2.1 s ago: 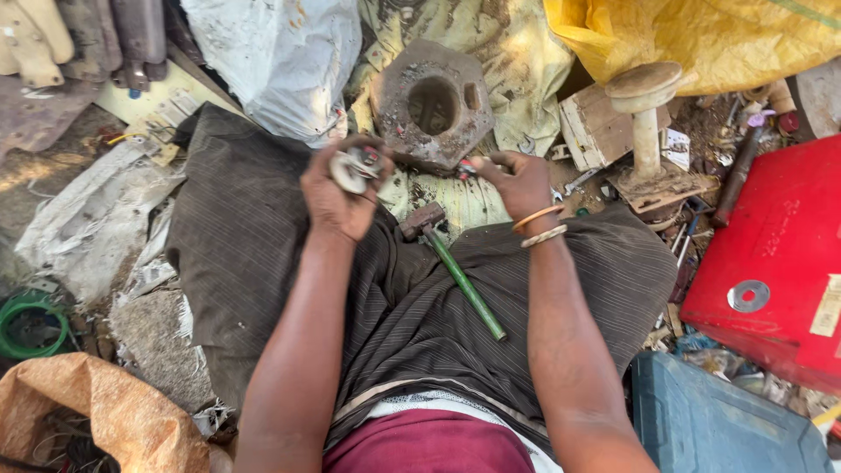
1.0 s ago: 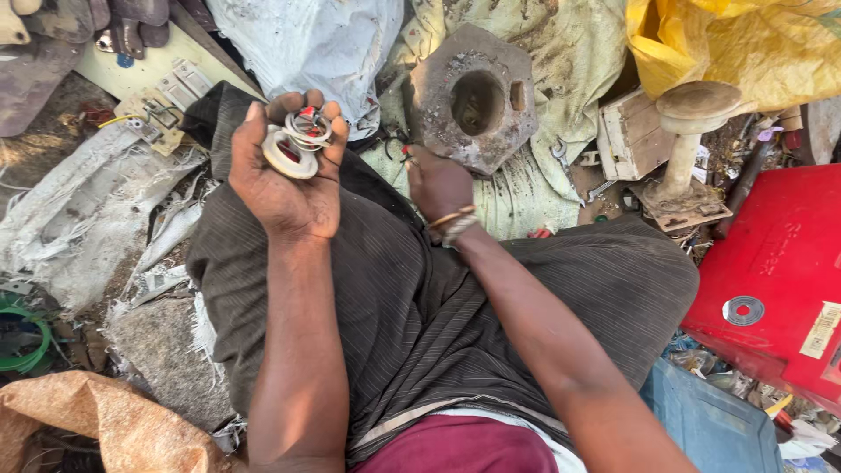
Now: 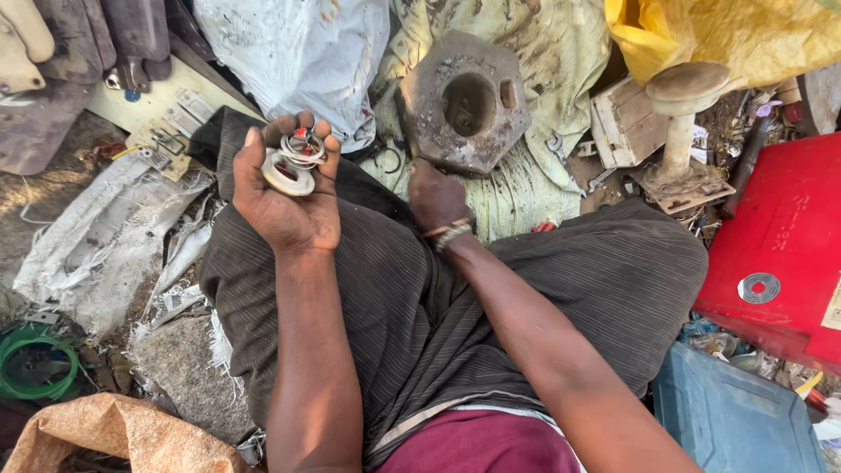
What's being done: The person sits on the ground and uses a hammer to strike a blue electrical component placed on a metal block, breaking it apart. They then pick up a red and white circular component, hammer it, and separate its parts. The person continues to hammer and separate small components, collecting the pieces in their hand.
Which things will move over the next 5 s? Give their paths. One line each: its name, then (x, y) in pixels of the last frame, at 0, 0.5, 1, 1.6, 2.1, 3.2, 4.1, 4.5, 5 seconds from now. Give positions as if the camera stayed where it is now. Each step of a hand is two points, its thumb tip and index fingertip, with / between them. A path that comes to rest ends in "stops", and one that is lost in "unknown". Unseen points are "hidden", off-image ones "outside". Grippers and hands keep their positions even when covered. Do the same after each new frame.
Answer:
wide white ring disc: (288, 175) (296, 172) (294, 165) (298, 156) (303, 150) (310, 160) (314, 159) (307, 159) (315, 167)
thin white rings: (302, 150) (311, 145) (309, 142) (313, 133) (318, 127) (326, 136) (331, 136) (325, 136) (318, 140)
red plastic pieces: (301, 138) (310, 135) (307, 130) (313, 123) (317, 116) (325, 123) (331, 123) (323, 125) (326, 133)
small dark and red scraps: (391, 132) (387, 117) (408, 152) (440, 111) (471, 70) (480, 136) hidden hidden (486, 163)
left hand: (247, 137)/(290, 121) (252, 136)/(295, 120) (253, 130)/(294, 114) (260, 123)/(301, 108) (264, 114)/(307, 99) (275, 118)/(316, 110) (280, 117)/(320, 107) (274, 119)/(315, 110) (283, 133)/(317, 125)
right hand: (415, 170)/(418, 171) (375, 120)/(376, 118) (392, 119)/(393, 129) (410, 37)/(423, 41) (465, 39)/(462, 45) (486, 115)/(475, 117) (451, 70)/(461, 65) (464, 78)/(463, 76) (494, 152)/(483, 152)

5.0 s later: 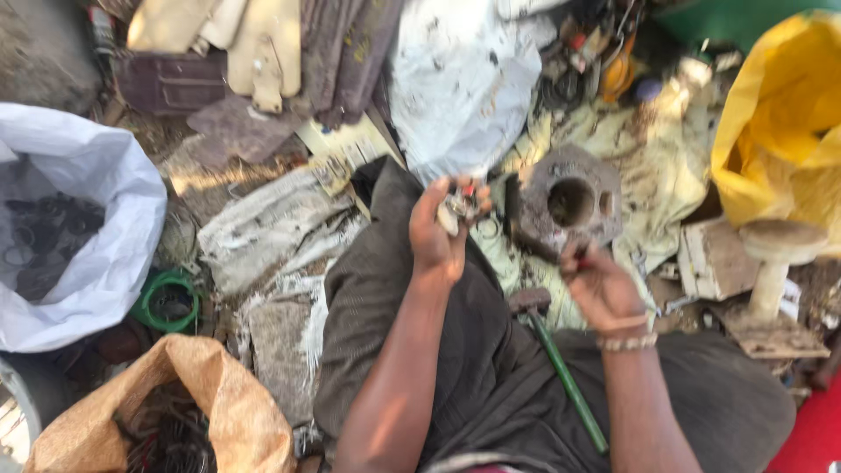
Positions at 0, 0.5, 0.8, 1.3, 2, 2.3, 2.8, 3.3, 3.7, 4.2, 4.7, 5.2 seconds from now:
wide white ring disc: (449, 217) (436, 216) (439, 215) (526, 268) (527, 274) (526, 275) (525, 277) (524, 271) (513, 261) (519, 262) (517, 267) (512, 268)
thin white rings: (459, 198) (453, 199) (449, 200) (559, 259) (570, 266) (555, 273) (586, 292) (642, 299) hidden hidden hidden hidden
small metal ring: hidden hidden hidden hidden hidden hidden (558, 276) (557, 269) (543, 255) (549, 257) (548, 264) (587, 276)
red plastic pieces: (468, 194) (448, 193) (454, 190) (555, 264) (546, 283) (544, 284) (541, 286) (542, 281) (530, 269) (535, 270) (534, 276) (530, 276)
left hand: (437, 186)/(463, 187) (413, 192)/(437, 182) (421, 189)/(448, 179) (516, 232)/(569, 229) (528, 241)/(569, 244) (531, 241)/(566, 246) (529, 242)/(568, 249) (531, 239)/(570, 244) (510, 227)/(550, 230) (519, 230)/(558, 233) (519, 236)/(556, 241) (519, 237)/(556, 241)
right hand: (589, 251)/(578, 249) outside (508, 137)/(514, 145) (584, 295)/(609, 267) (582, 279)/(590, 266) (570, 287)/(582, 279) (597, 290)/(621, 282) (665, 303)/(653, 281) (571, 259)/(581, 251) (561, 253)/(564, 255) (574, 270)/(589, 248) (598, 287)/(590, 264)

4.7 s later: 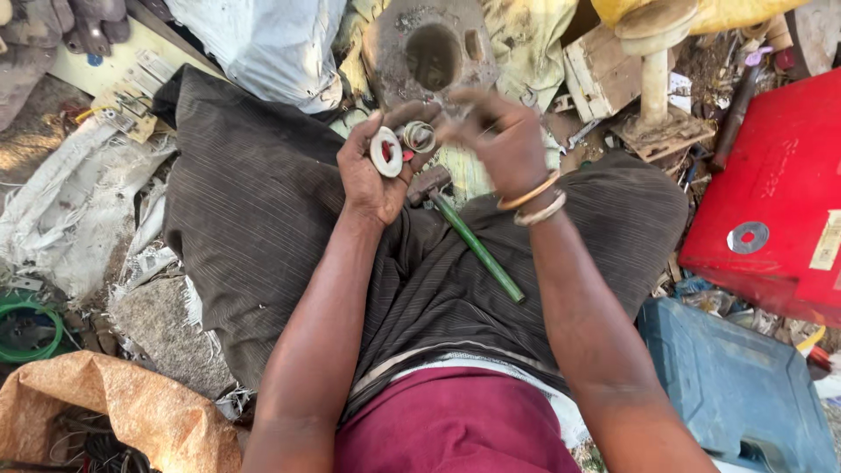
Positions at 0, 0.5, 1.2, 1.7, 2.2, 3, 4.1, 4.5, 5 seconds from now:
wide white ring disc: (386, 152) (381, 155) (384, 140) (382, 145) (396, 158) (410, 156) hidden hidden hidden
small metal ring: (418, 137) (455, 133) (534, 130) hidden hidden hidden hidden hidden hidden
red plastic pieces: (407, 155) (402, 157) (398, 138) (403, 141) (419, 151) (393, 158) (445, 176) (478, 178) (453, 196)
left hand: (373, 115)/(418, 107) (370, 115)/(419, 106) (363, 102)/(386, 93) (367, 101)/(402, 93) (371, 116)/(439, 102) (359, 111)/(421, 112) (404, 133)/(456, 129) (467, 177)/(484, 128) (364, 137)/(426, 84)
right hand: (449, 133)/(458, 103) (466, 141)/(457, 118) (550, 103)/(537, 90) (414, 125)/(404, 106) (431, 165)/(445, 130) (412, 198)/(433, 113) (690, 222)/(633, 203) (499, 149)/(463, 150) (486, 148)/(446, 144)

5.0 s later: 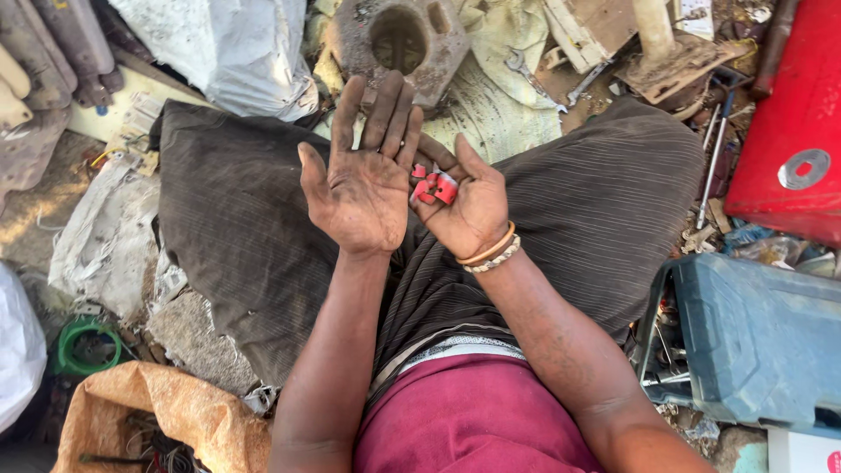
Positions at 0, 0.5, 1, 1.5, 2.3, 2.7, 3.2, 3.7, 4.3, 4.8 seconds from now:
red plastic pieces: (434, 187) (461, 166) (472, 145) hidden hidden hidden hidden hidden hidden hidden
black and blue round component: hidden hidden hidden hidden hidden hidden hidden outside (378, 62) (419, 59)
left hand: (297, 149)/(358, 81) (31, 307)/(35, 271) (155, 254)/(150, 230) (185, 211)/(196, 166) (241, 104)/(252, 93) outside outside outside (387, 85)/(359, 59) (427, 85)/(409, 48)
right hand: (463, 130)/(417, 134) (465, 132)/(447, 138) (477, 121)/(464, 123) outside (540, 39)/(534, 36) (487, 52)/(478, 56) (481, 55)/(473, 63) (482, 53)/(475, 57) (444, 211)/(467, 200) (433, 186)/(432, 187)

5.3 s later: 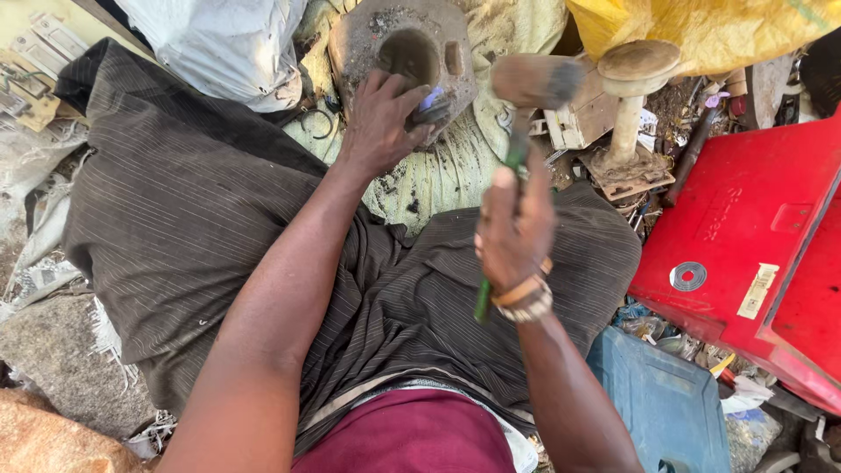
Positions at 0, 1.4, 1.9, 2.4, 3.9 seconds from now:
green-handled hammer: (516, 158) (520, 144) (479, 162) (478, 164) (475, 147)
right hand: (491, 170)/(510, 136) (503, 162)/(514, 135) (472, 150)/(489, 119) (465, 167)/(480, 134) (466, 144)/(477, 121)

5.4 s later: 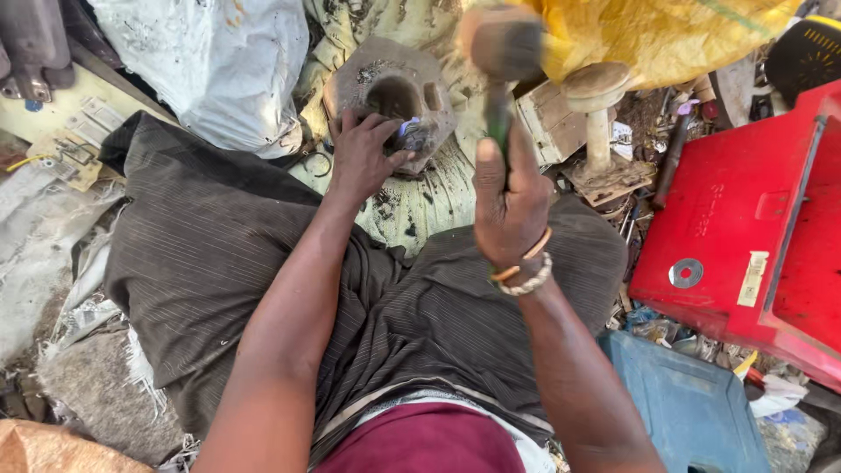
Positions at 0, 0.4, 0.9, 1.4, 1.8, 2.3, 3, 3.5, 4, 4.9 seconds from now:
green-handled hammer: (498, 125) (510, 137) (511, 142) (469, 203) (453, 200) stops
black and blue round component: (411, 135) (409, 137) (404, 136) (333, 91) (318, 134) (381, 158) (356, 158) (349, 139) (386, 175) (377, 180)
blue plastic fragment: hidden hidden hidden (398, 212) (408, 205) (427, 194) (608, 143) hidden hidden hidden
left hand: (408, 158)/(395, 123) (406, 159)/(394, 124) (405, 157)/(395, 122) (335, 103)/(325, 87) (314, 136)/(308, 106) (368, 154)/(383, 133) (336, 136)/(359, 136) (339, 124)/(344, 119) (365, 143)/(388, 150) (364, 143)/(389, 157)
right hand: (483, 157)/(491, 124) (498, 160)/(494, 148) (491, 163)/(487, 140) (458, 186)/(463, 184) (411, 217)/(412, 205) (435, 180)/(423, 170) (531, 105)/(532, 86) outside (366, 227)/(404, 145) (394, 196)/(394, 173)

